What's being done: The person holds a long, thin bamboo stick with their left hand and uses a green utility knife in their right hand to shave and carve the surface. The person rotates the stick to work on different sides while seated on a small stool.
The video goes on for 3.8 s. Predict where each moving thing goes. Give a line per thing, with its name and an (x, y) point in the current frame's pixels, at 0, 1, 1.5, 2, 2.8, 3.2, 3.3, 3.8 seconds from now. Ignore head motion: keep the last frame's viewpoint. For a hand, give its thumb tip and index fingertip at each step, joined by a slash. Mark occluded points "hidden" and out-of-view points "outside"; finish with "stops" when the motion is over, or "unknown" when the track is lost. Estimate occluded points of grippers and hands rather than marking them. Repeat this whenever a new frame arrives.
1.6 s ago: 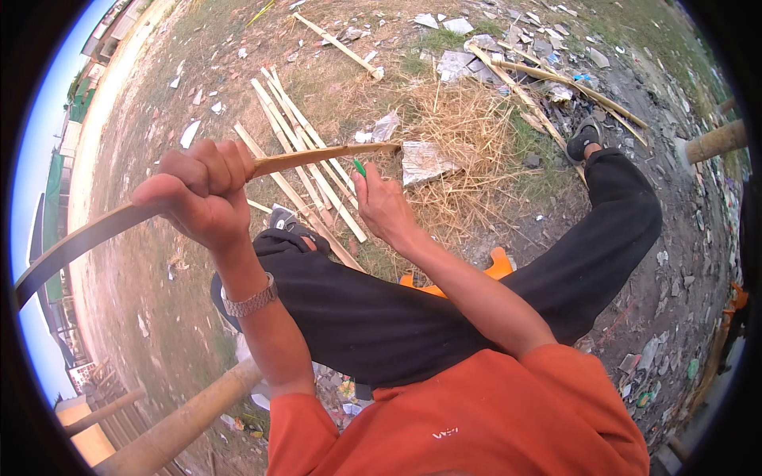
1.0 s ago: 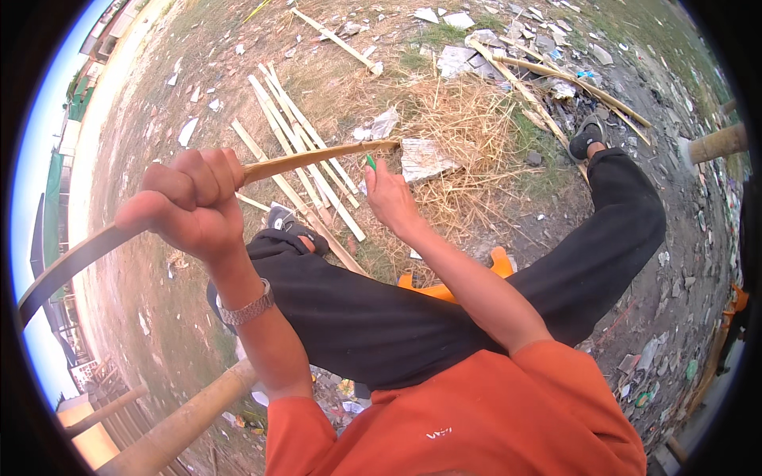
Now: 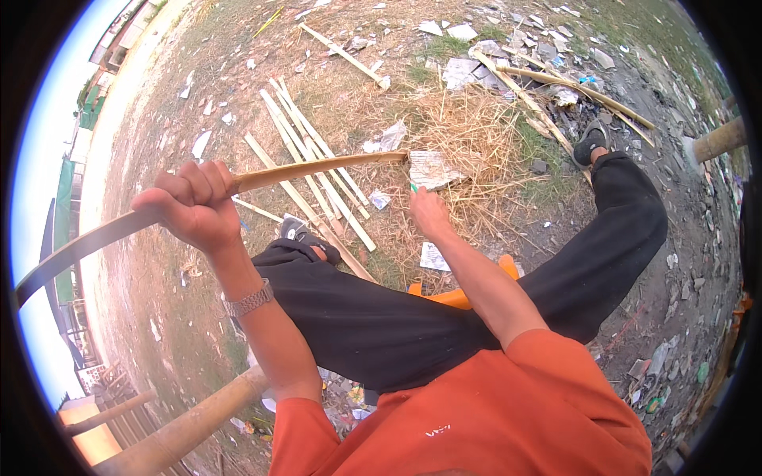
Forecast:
long thin bamboo strip: (245, 181) (255, 187) (262, 183) (267, 200) (260, 194) (257, 194) (263, 191) (258, 187)
green utility knife: (413, 187) (374, 170) (374, 159) (315, 197) (360, 188) (361, 181) (348, 190) (370, 176)
left hand: (135, 208)/(183, 210) (141, 227)/(195, 219) (149, 229)/(205, 216) (163, 255)/(215, 234) (152, 232)/(205, 224) (150, 228)/(204, 222) stops
right hand: (409, 196)/(418, 199) (383, 174)/(388, 190) (381, 163)/(387, 187) (328, 206)/(342, 230) (359, 196)/(367, 207) (366, 187)/(372, 203) (364, 189)/(369, 205) (371, 185)/(377, 199)

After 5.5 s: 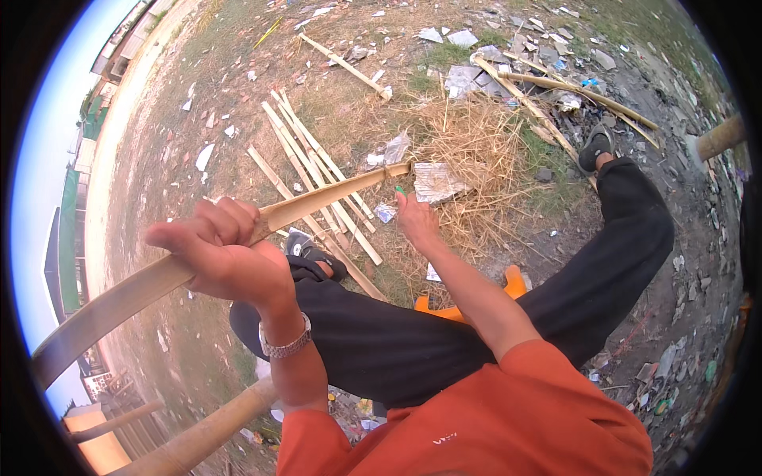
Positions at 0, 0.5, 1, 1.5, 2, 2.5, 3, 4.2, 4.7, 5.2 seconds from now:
long thin bamboo strip: (274, 217) (264, 221) (275, 220) (276, 227) (282, 231) (277, 226) (282, 224) (279, 215) (280, 237) (273, 238)
green utility knife: (400, 189) (379, 188) (324, 216) (332, 231) (360, 206) (376, 203) (391, 197) (445, 167) (335, 221) (373, 209)
left hand: (151, 236)/(206, 250) (148, 238)/(203, 251) (165, 283)/(221, 252) (171, 296)/(223, 259) (173, 296)/(225, 259) (167, 285)/(220, 254) (167, 295)/(219, 255) (164, 262)/(220, 240) (177, 296)/(225, 265) (175, 296)/(222, 264)
right hand: (399, 194)/(406, 203) (389, 190)/(396, 205) (341, 220)/(353, 242) (343, 237)/(355, 255) (364, 216)/(369, 230) (377, 208)/(382, 228) (387, 197)/(392, 217) (443, 171)/(454, 189) (348, 230)/(361, 246) (372, 214)/(379, 233)

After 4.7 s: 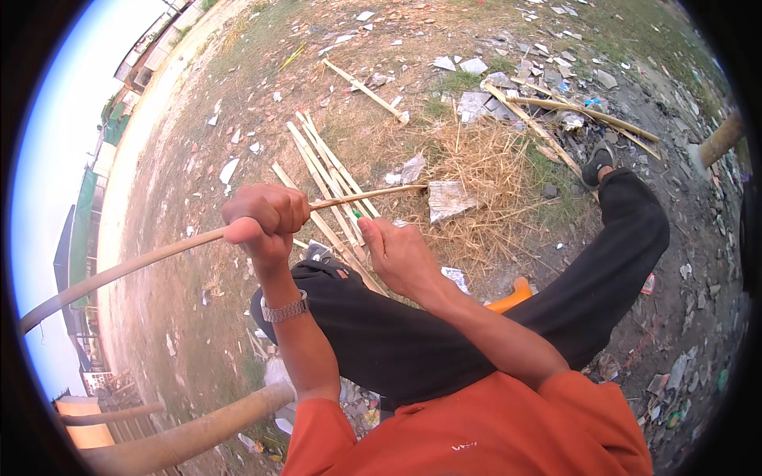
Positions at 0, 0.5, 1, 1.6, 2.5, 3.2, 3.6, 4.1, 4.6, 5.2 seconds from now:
long thin bamboo strip: (318, 205) (312, 204) (325, 198) (320, 193) (312, 204) (297, 204) (298, 205) (304, 202) (315, 194) (303, 200)
green utility knife: (358, 214) (392, 210) (404, 204) (388, 207) (385, 211) (367, 209) (408, 210) (380, 201) (402, 202) (393, 191)
left hand: (224, 236)/(264, 229) (221, 237)/(261, 228) (221, 225)/(266, 221) (217, 187)/(261, 212) (215, 178)/(259, 217) (203, 174)/(242, 208) (207, 177)/(249, 216) (208, 183)/(250, 220) stops
right hand: (371, 221)/(380, 240) (392, 213)/(397, 234) (400, 209)/(401, 229) (390, 213)/(391, 229) (386, 214)/(395, 230) (371, 212)/(382, 224) (407, 211)/(414, 230) (387, 203)/(392, 224) (398, 202)/(400, 224) (396, 193)/(403, 209)

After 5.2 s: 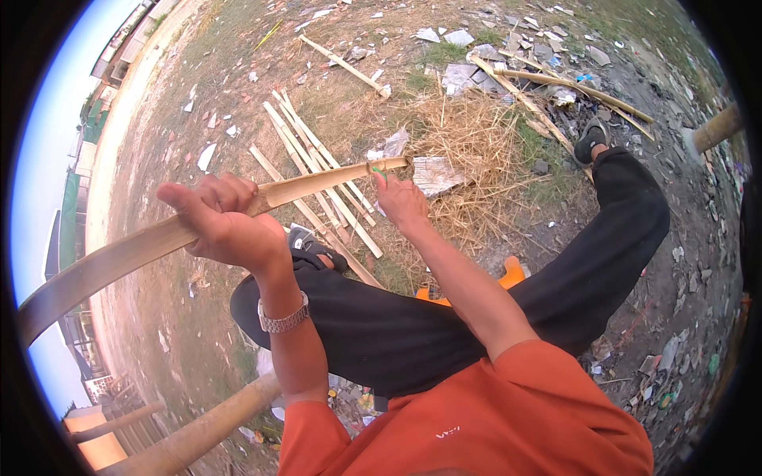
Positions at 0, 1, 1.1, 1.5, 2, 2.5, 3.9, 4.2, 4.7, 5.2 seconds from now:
long thin bamboo strip: (270, 195) (281, 183) (284, 184) (294, 188) (290, 202) (295, 196) (303, 183) (300, 184) (284, 184) (297, 180)
green utility knife: (376, 170) (402, 174) (424, 167) (363, 163) (361, 199) (364, 200) (392, 183) (389, 186) (395, 188) (388, 182)
left hand: (162, 192)/(215, 223) (161, 192)/(211, 214) (167, 198)/(220, 213) (180, 262)/(232, 231) (183, 270)/(231, 239) (186, 254)/(233, 233) (178, 243)/(233, 224) (177, 237)/(232, 222) (165, 217)/(221, 215) (171, 227)/(232, 217)
right hand: (379, 172)/(387, 189) (404, 176)/(416, 189) (429, 166)/(442, 179) (375, 165)/(394, 201) (358, 202)/(373, 233) (365, 203)/(375, 230) (389, 185)/(394, 210) (380, 184)/(384, 210) (394, 188)/(400, 211) (386, 184)/(391, 215)

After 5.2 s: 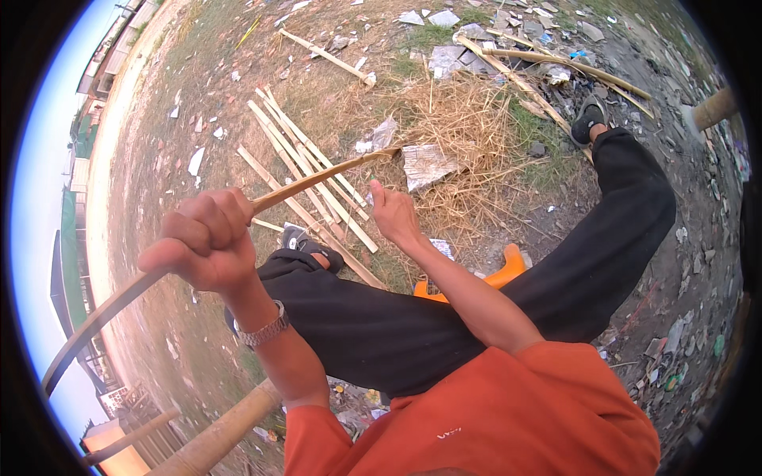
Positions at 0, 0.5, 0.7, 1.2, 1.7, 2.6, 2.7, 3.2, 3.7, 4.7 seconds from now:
long thin bamboo strip: (261, 203) (262, 200) (259, 208) (247, 207) (244, 205) (243, 201) (231, 209) (233, 206) (244, 227) (249, 224)
green utility knife: (373, 180) (361, 177) (359, 182) (360, 172) (391, 163) (383, 160) (379, 155) (348, 159) (328, 202) (372, 181)
left hand: (142, 273)/(203, 249) (141, 266)/(201, 248) (140, 271)/(200, 249) (131, 254)/(185, 244) (130, 245)/(186, 239) (130, 236)/(182, 240) (126, 224)/(177, 231) (131, 235)/(182, 236) (148, 273)/(197, 257) (150, 284)/(200, 257)
right hand: (369, 182)/(379, 213) (364, 179)/(374, 209) (365, 178)/(374, 206) (364, 174)/(375, 198) (392, 167)/(403, 187) (380, 161)/(393, 173) (409, 155)/(420, 161) (362, 165)/(371, 176) (334, 212)/(351, 216) (370, 190)/(381, 194)

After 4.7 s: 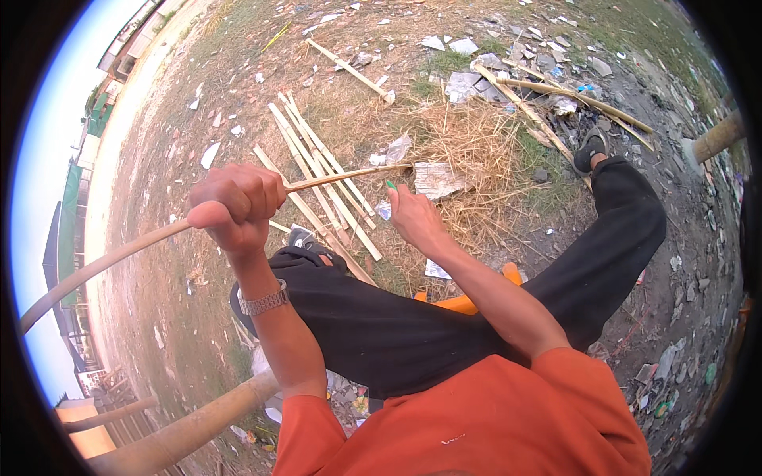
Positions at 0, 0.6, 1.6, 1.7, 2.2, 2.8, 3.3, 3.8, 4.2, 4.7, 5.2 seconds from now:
long thin bamboo strip: (293, 187) (292, 183) (271, 183) (286, 177) (279, 177) (282, 175) (230, 156) (260, 123) (308, 134) (300, 173) (282, 200)
green utility knife: (391, 184) (435, 203) (348, 181) (395, 195) (374, 172) (394, 190) (362, 162) (357, 143) (354, 130) (365, 159) (348, 208)
left hand: (188, 219)/(235, 214) (186, 214)/(235, 211) (166, 170)/(215, 199) (173, 158)/(223, 192) (167, 170)/(217, 196) (168, 168)/(219, 197) (282, 144)/(284, 135) (315, 163)/(303, 143) (317, 195)/(300, 190) (211, 181)/(235, 132) (188, 260)/(232, 234)
right hand: (388, 192)/(397, 199) (436, 203)/(442, 211) (357, 192)/(369, 197) (393, 194)/(403, 199) (375, 181)/(385, 186) (395, 195)/(404, 202) (335, 178)/(361, 158) (326, 148)/(338, 141) (335, 153)/(350, 146) (346, 184)/(365, 162) (355, 214)/(367, 229)

